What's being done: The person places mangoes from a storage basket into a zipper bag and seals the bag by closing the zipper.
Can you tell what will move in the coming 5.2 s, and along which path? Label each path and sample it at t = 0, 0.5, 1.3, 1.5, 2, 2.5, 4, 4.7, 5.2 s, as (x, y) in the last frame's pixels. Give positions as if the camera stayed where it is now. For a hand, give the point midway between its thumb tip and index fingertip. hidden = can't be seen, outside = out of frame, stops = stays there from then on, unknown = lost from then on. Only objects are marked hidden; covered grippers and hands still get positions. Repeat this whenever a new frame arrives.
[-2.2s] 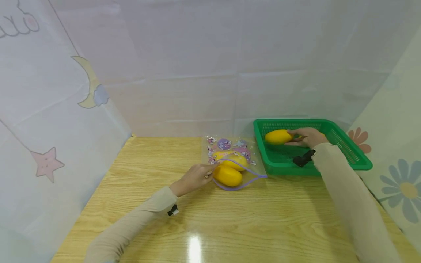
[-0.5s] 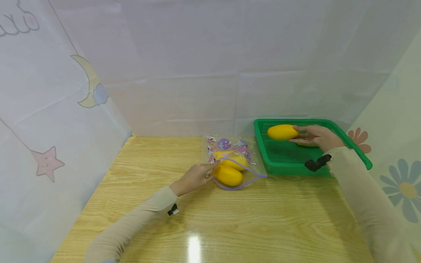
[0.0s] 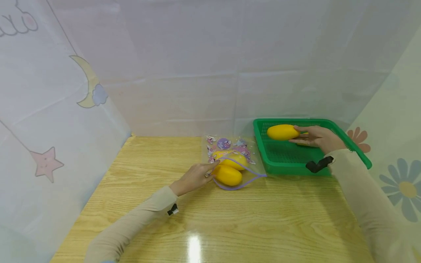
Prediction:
yellow mango: (283, 132) (283, 133) (284, 135) (283, 137) (282, 138) (280, 140) (268, 153) (260, 162) (251, 174)
right hand: (298, 127) (302, 131) (300, 131) (300, 133) (298, 132) (297, 134) (285, 146) (277, 155) (270, 161)

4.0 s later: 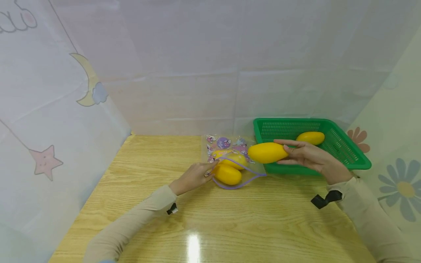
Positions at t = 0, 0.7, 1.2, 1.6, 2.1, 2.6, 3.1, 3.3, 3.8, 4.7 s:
yellow mango: (268, 153) (260, 161) (251, 173) (263, 207) (266, 207) (265, 207) (261, 203) (258, 201) (249, 196) (238, 190)
right hand: (284, 146) (277, 154) (269, 161) (254, 192) (261, 199) (264, 202) (260, 198) (257, 195) (250, 191) (242, 186)

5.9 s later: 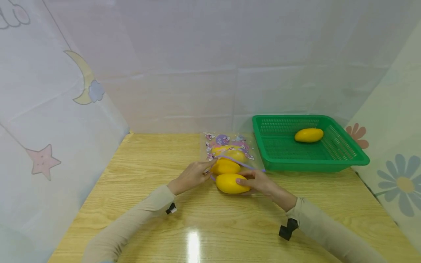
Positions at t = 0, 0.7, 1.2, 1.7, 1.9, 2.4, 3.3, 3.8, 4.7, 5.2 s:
yellow mango: (233, 183) (231, 178) (229, 177) stops
right hand: (240, 179) (241, 175) (240, 175) (241, 171) (241, 171) (243, 174) (243, 175) (244, 174) (249, 169) (257, 163)

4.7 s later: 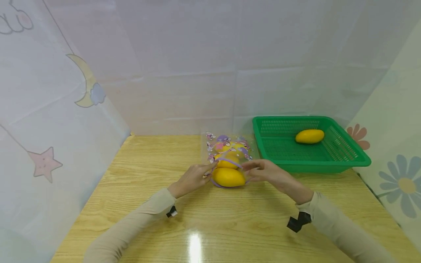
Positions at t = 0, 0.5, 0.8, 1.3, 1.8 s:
right hand: (249, 170) (256, 164) (263, 156) (274, 142) (285, 130)

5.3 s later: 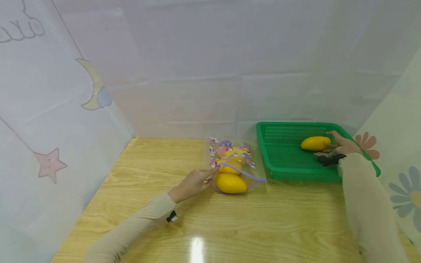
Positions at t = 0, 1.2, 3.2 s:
yellow mango: (316, 143) (307, 144) hidden

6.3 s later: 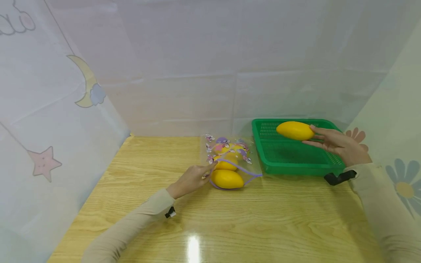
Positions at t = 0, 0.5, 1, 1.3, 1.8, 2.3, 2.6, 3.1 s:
yellow mango: (295, 131) (291, 133) (286, 137) (282, 141) (275, 148) (267, 158) (263, 163) (253, 172)
right hand: (317, 128) (313, 130) (306, 133) (302, 138) (295, 145) (287, 153) (281, 159) (268, 168)

